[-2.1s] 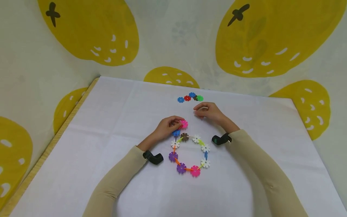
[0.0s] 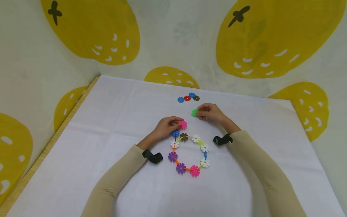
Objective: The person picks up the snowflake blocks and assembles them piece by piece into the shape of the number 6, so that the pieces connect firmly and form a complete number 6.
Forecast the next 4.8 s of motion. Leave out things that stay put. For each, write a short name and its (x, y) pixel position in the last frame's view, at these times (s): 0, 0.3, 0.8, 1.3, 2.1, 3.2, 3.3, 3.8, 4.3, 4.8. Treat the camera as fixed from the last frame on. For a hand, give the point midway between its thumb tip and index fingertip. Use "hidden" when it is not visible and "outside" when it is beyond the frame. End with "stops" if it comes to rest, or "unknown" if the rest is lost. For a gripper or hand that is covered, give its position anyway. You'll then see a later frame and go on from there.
green snowflake block: (195, 113) (192, 119) (189, 123) (187, 123) stops
brown snowflake block: (197, 98) (197, 98) (197, 98) (197, 98) (197, 98) (196, 98) (197, 98) (197, 104) (194, 115) (192, 120)
right hand: (200, 112) (197, 119) (195, 124) (192, 124) (200, 109) (201, 98) (201, 98) (202, 102) (198, 112) (196, 116)

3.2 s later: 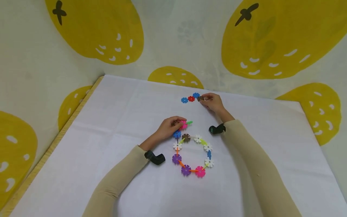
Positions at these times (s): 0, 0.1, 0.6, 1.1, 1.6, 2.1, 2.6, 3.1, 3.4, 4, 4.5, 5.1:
green snowflake block: (190, 123) (190, 123) (190, 123) (190, 123) (190, 123) (189, 122) (187, 123) (184, 124) (183, 126) (180, 126) stops
brown snowflake block: (201, 99) (201, 99) (201, 105) (198, 116) (195, 121) (195, 122) (191, 122) (186, 122) stops
right hand: (205, 98) (205, 99) (206, 103) (203, 113) (200, 118) (199, 120) (196, 119) (193, 119) (193, 119) (201, 102) (201, 94) (202, 96)

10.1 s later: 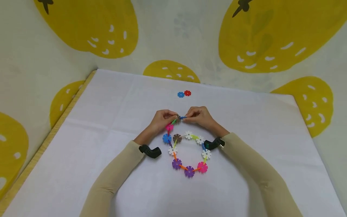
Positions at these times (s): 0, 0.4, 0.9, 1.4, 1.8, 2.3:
right hand: (188, 119) (188, 119) (189, 119) (190, 110) (192, 98) (192, 92)

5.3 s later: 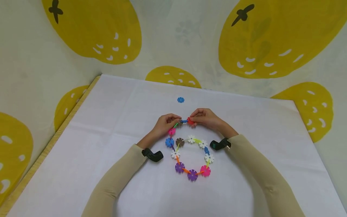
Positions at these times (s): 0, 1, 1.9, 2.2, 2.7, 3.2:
green snowflake block: (176, 125) (176, 126) (173, 128) (171, 131) stops
brown snowflake block: (179, 123) (179, 124) (177, 125) (174, 129) stops
blue snowflake block: (184, 122) (184, 121) (181, 122) (178, 124) stops
red snowflake block: (191, 121) (190, 121) (186, 121) (183, 123) stops
right hand: (194, 119) (193, 119) (192, 118) (188, 120) (189, 108) (187, 101)

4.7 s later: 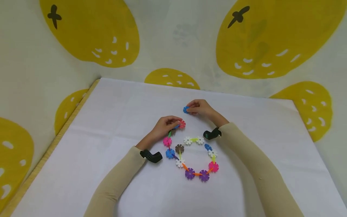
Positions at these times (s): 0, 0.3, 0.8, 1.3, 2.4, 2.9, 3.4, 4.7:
blue snowflake block: (186, 110) (188, 117) (188, 124) (187, 125) (188, 127) (190, 129) hidden (190, 129)
left hand: (184, 122) (184, 122) (184, 122) (184, 122) (185, 124) (187, 123) (200, 135) (209, 144)
right hand: (190, 109) (193, 116) (194, 124) (194, 127) (193, 128) (211, 137) (213, 152) (214, 149)

